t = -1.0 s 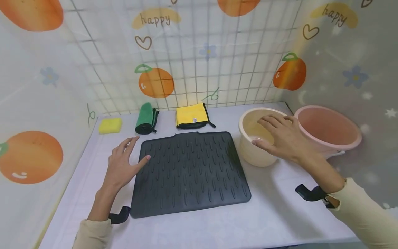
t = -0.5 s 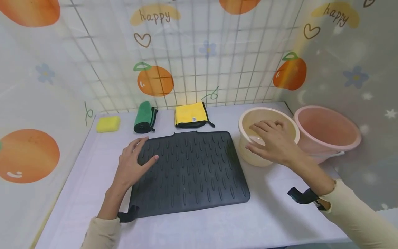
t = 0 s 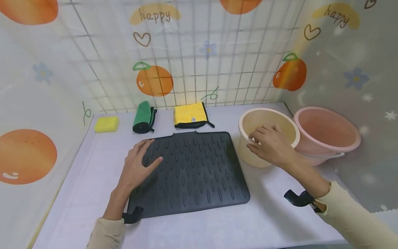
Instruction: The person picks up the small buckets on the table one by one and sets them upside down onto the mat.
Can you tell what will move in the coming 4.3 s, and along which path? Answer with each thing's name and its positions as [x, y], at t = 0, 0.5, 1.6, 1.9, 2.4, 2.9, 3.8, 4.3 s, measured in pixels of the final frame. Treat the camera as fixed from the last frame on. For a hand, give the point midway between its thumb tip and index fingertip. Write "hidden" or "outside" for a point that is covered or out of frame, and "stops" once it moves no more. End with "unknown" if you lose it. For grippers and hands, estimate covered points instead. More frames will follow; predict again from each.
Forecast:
cream plastic bucket: [266, 137] [255, 132] [221, 124] [209, 124] [198, 127] [166, 130] [119, 137] [104, 143]
left hand: [157, 149] [157, 151] [174, 135] [179, 129] [173, 127] [140, 130] [90, 140] [75, 141]
right hand: [248, 142] [259, 125] [250, 115] [240, 118] [228, 126] [224, 148] [231, 177] [232, 185]

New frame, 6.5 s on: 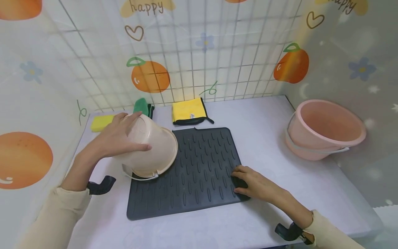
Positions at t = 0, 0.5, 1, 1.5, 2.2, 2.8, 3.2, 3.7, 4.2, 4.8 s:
left hand: [145, 128] [156, 127] [164, 128] [165, 128] [177, 137] [199, 166] [204, 176] [204, 181] [204, 185] unknown

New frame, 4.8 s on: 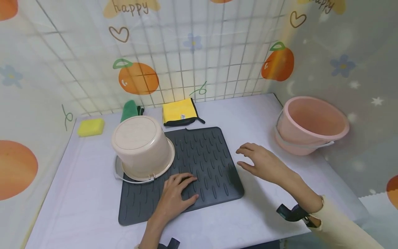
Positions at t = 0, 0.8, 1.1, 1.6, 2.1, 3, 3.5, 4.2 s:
pink plastic bucket: [311, 126] [311, 126] [311, 126] [311, 126] [299, 118] [262, 120] [252, 122] [242, 124]
right hand: [236, 159] [271, 129] [282, 124] [292, 126] [297, 120] [280, 115] [272, 115] [266, 116]

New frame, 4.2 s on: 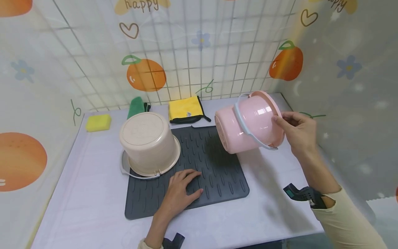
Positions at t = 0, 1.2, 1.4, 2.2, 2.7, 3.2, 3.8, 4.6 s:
pink plastic bucket: [250, 123] [236, 125] [231, 127] [223, 125] [221, 125] [217, 127] [213, 131] [208, 133]
left hand: [201, 180] [214, 124] [211, 122] [207, 115] [209, 113] [209, 114] [210, 117] [214, 118]
right hand: [275, 116] [259, 118] [256, 120] [244, 152] [231, 180] [229, 186] stops

